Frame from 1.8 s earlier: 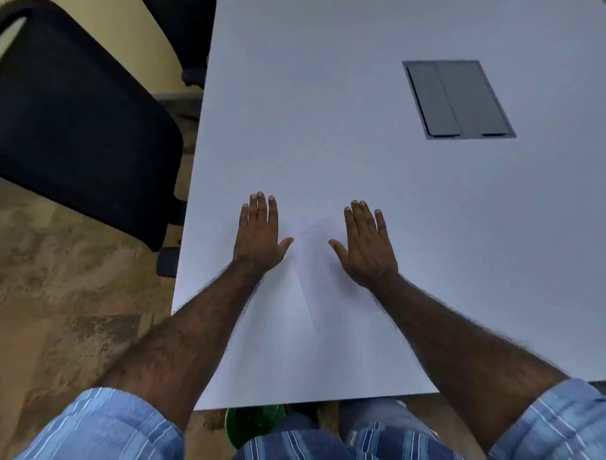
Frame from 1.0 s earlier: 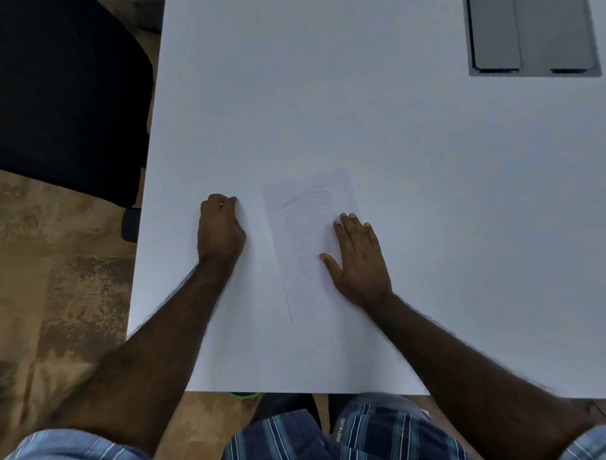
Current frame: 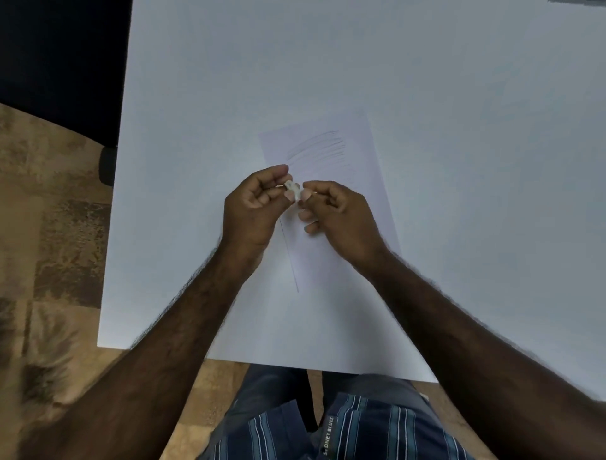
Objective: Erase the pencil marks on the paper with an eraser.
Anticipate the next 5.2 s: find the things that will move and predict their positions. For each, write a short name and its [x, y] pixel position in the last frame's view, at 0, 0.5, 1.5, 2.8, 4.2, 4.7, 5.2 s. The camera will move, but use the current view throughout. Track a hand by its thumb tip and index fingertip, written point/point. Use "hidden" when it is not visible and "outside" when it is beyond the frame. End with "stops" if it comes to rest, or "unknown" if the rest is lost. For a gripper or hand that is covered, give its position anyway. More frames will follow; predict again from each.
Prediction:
small white eraser: [294, 189] [310, 183] [294, 197] [274, 196] [273, 198] [302, 174] [291, 183]
left hand: [292, 195]/[282, 172] [278, 179]/[278, 157] [303, 227]/[261, 174] [300, 220]/[256, 171] [294, 212]/[256, 171] [301, 228]/[256, 170] [302, 225]/[270, 163]
right hand: [306, 193]/[306, 187] [316, 185]/[317, 182] [304, 198]/[300, 190] [280, 195]/[279, 194] [277, 198]/[279, 198] [307, 174]/[307, 172] [295, 184]/[293, 182]

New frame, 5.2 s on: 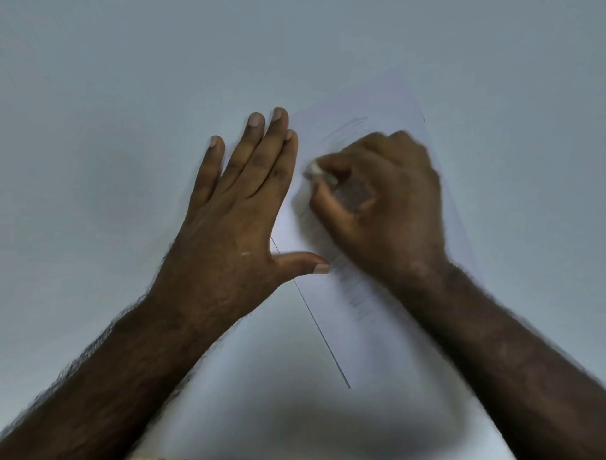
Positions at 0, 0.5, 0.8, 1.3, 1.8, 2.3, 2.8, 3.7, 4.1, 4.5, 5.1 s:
small white eraser: [319, 173] [330, 155] [326, 152] [303, 176] [294, 189] [340, 145] [358, 137] [314, 179] [314, 180] [312, 176] [356, 123]
white paper with pencil marks: [373, 216] [373, 215] [372, 216] [372, 215] [372, 215] [370, 216] [371, 217] [360, 220] stops
left hand: [332, 253]/[285, 130] [331, 252]/[281, 127] [331, 257]/[281, 128] [324, 245]/[280, 129] [320, 237]/[281, 128] [332, 256]/[283, 129] [333, 257]/[282, 127] [311, 208]/[302, 123] [310, 207]/[304, 124] [307, 205]/[303, 125] [328, 212]/[303, 123]
right hand: [327, 175]/[323, 171] [335, 158]/[334, 161] [334, 152]/[330, 153] [305, 176]/[307, 182] [299, 193]/[300, 193] [346, 145]/[341, 148] [369, 136]/[367, 140] [324, 180]/[324, 183] [321, 183]/[320, 181] [320, 180]/[319, 179] [359, 123]/[357, 127]

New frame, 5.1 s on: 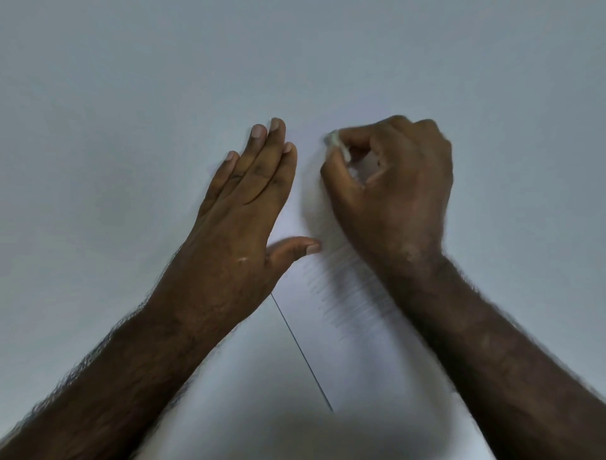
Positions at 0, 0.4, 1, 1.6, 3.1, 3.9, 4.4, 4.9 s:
small white eraser: [337, 144] [339, 140] [353, 171] [363, 148] [347, 139] [337, 131] [317, 166] [296, 198]
white paper with pencil marks: [347, 236] [346, 237] [345, 235] [347, 233] [323, 239] stops
left hand: [313, 232]/[285, 145] [314, 233]/[284, 144] [314, 233]/[283, 142] [342, 239]/[301, 134] [321, 245]/[279, 139] [321, 245]/[280, 138] [319, 242]/[279, 140] [313, 239]/[280, 140]
right hand: [339, 144]/[338, 147] [343, 137]/[339, 143] [359, 165]/[357, 169] [369, 146]/[363, 146] [356, 138]/[352, 141] [344, 126]/[340, 131] [319, 166]/[317, 168] [303, 198]/[304, 199]

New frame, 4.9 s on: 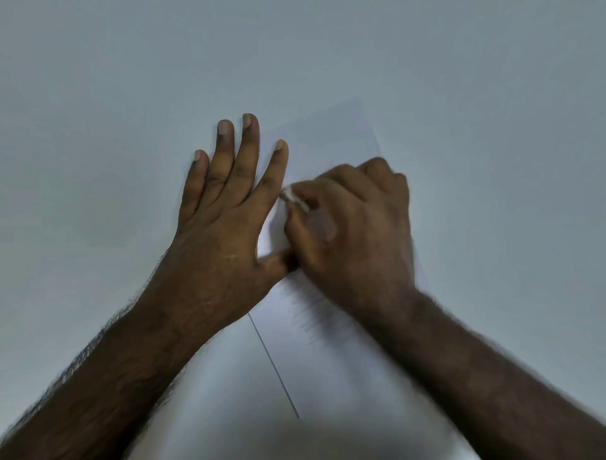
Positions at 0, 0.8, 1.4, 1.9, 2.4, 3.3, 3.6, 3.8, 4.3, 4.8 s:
small white eraser: [293, 198] [320, 176] [301, 191] [245, 246] [250, 247] [259, 222] [264, 188] [259, 202] [296, 250] [273, 266]
left hand: [309, 239]/[278, 141] [292, 294]/[232, 184] [292, 294]/[228, 181] [273, 273]/[225, 181] [279, 281]/[224, 181] [292, 290]/[225, 181] [293, 294]/[225, 182] [292, 294]/[224, 181] [288, 294]/[224, 181] [290, 280]/[252, 173]
right hand: [299, 198]/[300, 199] [327, 172]/[326, 171] [308, 193]/[307, 198] [256, 248]/[257, 245] [259, 254]/[260, 245] [263, 225]/[266, 219] [269, 188]/[270, 185] [261, 201]/[263, 195] [303, 259]/[307, 249] [283, 273]/[286, 259]

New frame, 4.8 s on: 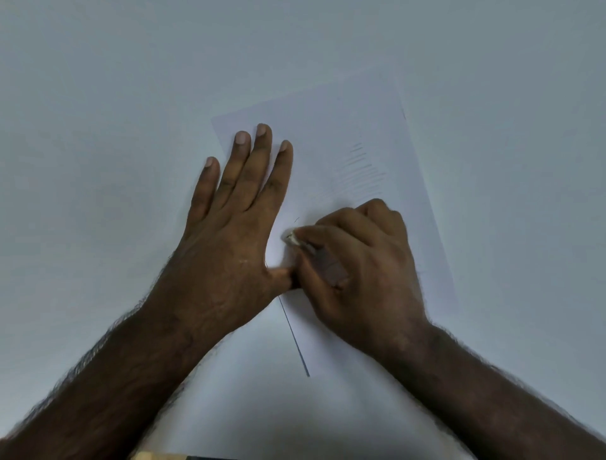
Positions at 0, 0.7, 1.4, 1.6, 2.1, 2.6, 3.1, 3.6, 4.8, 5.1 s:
small white eraser: [295, 240] [348, 158] [354, 150] [354, 151] [370, 147] [342, 178] [321, 196] [356, 154] [335, 194] [356, 133]
left hand: [313, 253]/[281, 147] [324, 276]/[287, 149] [328, 272]/[285, 149] [348, 239]/[317, 121] [346, 240]/[321, 119] [343, 234]/[320, 122] [338, 234]/[319, 124] [345, 239]/[320, 124] [347, 234]/[318, 125] [346, 240]/[320, 124]
right hand: [305, 247]/[309, 234] [353, 161]/[350, 163] [363, 150]/[363, 148] [362, 151]/[361, 146] [378, 144]/[373, 147] [347, 180]/[344, 181] [329, 197]/[329, 194] [360, 153]/[358, 154] [341, 198]/[343, 192] [362, 131]/[361, 133]

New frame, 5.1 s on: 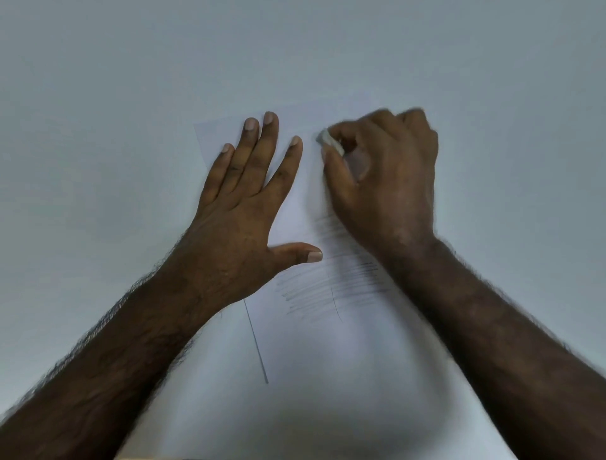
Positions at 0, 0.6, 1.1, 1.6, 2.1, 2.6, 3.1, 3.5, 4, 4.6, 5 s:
small white eraser: [329, 141] [336, 191] [339, 227] [285, 276] [291, 255] [312, 219] [316, 194] [324, 187] [333, 199] [335, 211] [359, 177]
left hand: [326, 245]/[293, 136] [326, 245]/[294, 133] [318, 257]/[281, 163] [306, 297]/[254, 191] [302, 299]/[253, 189] [308, 303]/[253, 187] [308, 303]/[252, 188] [308, 303]/[252, 187] [307, 302]/[254, 187] [333, 275]/[312, 155] [330, 281]/[315, 158]
right hand: [335, 140]/[335, 141] [343, 192]/[341, 191] [346, 231]/[345, 223] [289, 281]/[291, 269] [293, 258]/[292, 253] [316, 222]/[314, 222] [322, 193]/[318, 194] [329, 188]/[329, 192] [338, 201]/[334, 201] [339, 213]/[340, 208] [366, 174]/[362, 175]

